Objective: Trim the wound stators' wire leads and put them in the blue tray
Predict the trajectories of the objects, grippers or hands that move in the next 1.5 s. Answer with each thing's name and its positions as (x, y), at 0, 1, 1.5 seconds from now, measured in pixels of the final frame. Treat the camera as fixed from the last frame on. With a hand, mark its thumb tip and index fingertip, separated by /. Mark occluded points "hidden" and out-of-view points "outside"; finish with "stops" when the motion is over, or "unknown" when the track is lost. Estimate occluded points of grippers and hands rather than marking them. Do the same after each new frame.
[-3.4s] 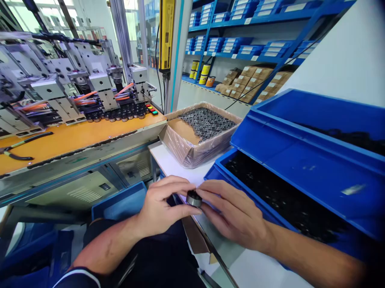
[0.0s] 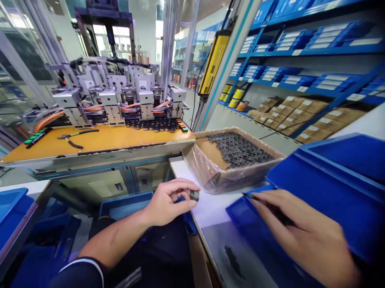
grey metal stator core: (194, 195) (219, 224) (221, 230)
black plastic stator end cap: (248, 196) (226, 227) (227, 234)
left hand: (198, 206)/(200, 192) (228, 247)/(224, 215) (227, 253)/(224, 220)
right hand: (248, 211)/(243, 204) (231, 232)/(230, 230) (231, 238)/(227, 228)

